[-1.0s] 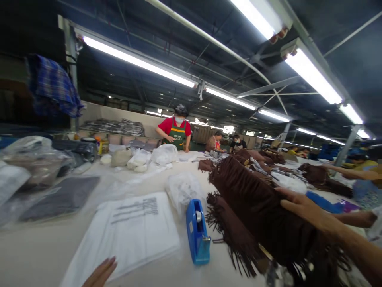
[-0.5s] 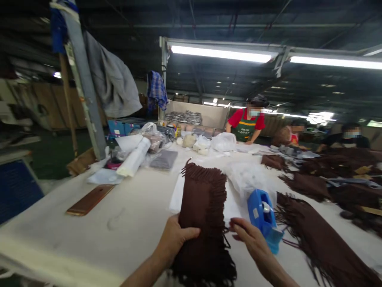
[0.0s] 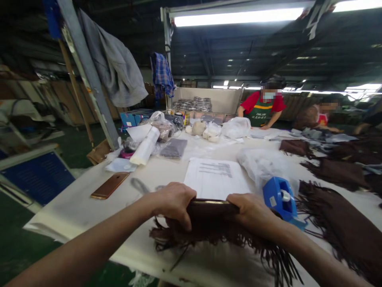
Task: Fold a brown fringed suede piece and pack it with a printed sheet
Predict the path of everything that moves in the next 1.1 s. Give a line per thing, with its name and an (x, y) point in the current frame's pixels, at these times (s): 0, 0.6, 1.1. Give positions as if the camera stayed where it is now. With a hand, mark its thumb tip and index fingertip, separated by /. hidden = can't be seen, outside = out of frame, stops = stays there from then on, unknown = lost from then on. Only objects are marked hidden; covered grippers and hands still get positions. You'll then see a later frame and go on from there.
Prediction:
brown fringed suede bag: (212, 223) (211, 214) (224, 171)
plastic-wrapped strap with tag: (141, 187) (158, 210) (175, 176)
left hand: (191, 230)/(191, 209) (183, 199)/(183, 189) (175, 154)/(176, 156)
right hand: (227, 213)/(233, 214) (244, 218)/(242, 215) (261, 184)/(252, 178)

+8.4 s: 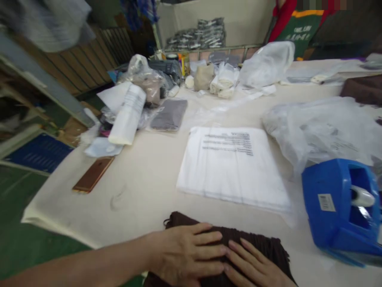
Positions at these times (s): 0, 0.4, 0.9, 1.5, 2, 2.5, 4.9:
brown fringed suede bag: (221, 255) (225, 233) (225, 213) (232, 211) stops
left hand: outside/(236, 271) outside (160, 257)/(164, 224) (151, 281)/(151, 259) (137, 278)/(135, 279) outside unknown
right hand: (240, 285)/(222, 272) outside/(220, 271) (240, 263)/(229, 242) (166, 286)/(169, 257) (188, 261)/(190, 251) (191, 272)/(185, 268) (351, 158)/(329, 152)

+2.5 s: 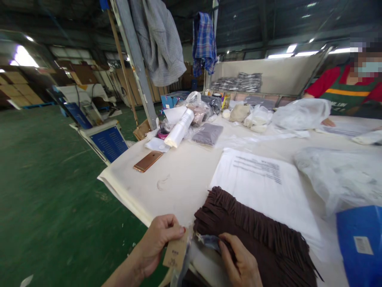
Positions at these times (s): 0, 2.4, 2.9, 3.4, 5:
plastic-wrapped strap with tag: (186, 255) hidden hidden hidden (251, 249)
small clear plastic bag: hidden hidden hidden outside (272, 191)
right hand: (223, 246)/(219, 241) outside/(364, 195) outside outside (309, 199)/(303, 198)

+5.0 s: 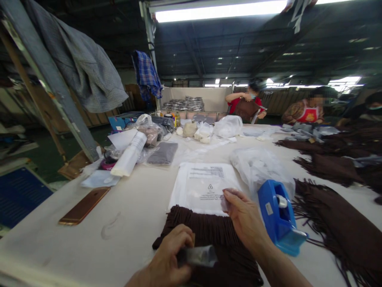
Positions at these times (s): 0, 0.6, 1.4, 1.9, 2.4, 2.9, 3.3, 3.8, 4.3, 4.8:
plastic-wrapped strap with tag: (196, 256) (198, 236) (198, 249) hidden hidden hidden (196, 251) stops
small clear plastic bag: (210, 194) (204, 239) (202, 235) stops
left hand: (186, 261)/(189, 255) (192, 241)/(193, 241) (189, 216)/(192, 216) (187, 202)/(193, 200) (208, 216)/(207, 208) (210, 207)/(211, 209) (210, 207)/(208, 206) (199, 200)/(201, 198) (177, 190)/(179, 193) (170, 186)/(170, 189)
right hand: (224, 193)/(225, 193) (211, 236)/(213, 240) (224, 234)/(219, 227) (214, 204)/(211, 205) (213, 201)/(213, 204) (212, 200)/(213, 202) (215, 205)/(214, 203) (217, 198)/(217, 202) (238, 201)/(233, 204) (238, 196)/(241, 198)

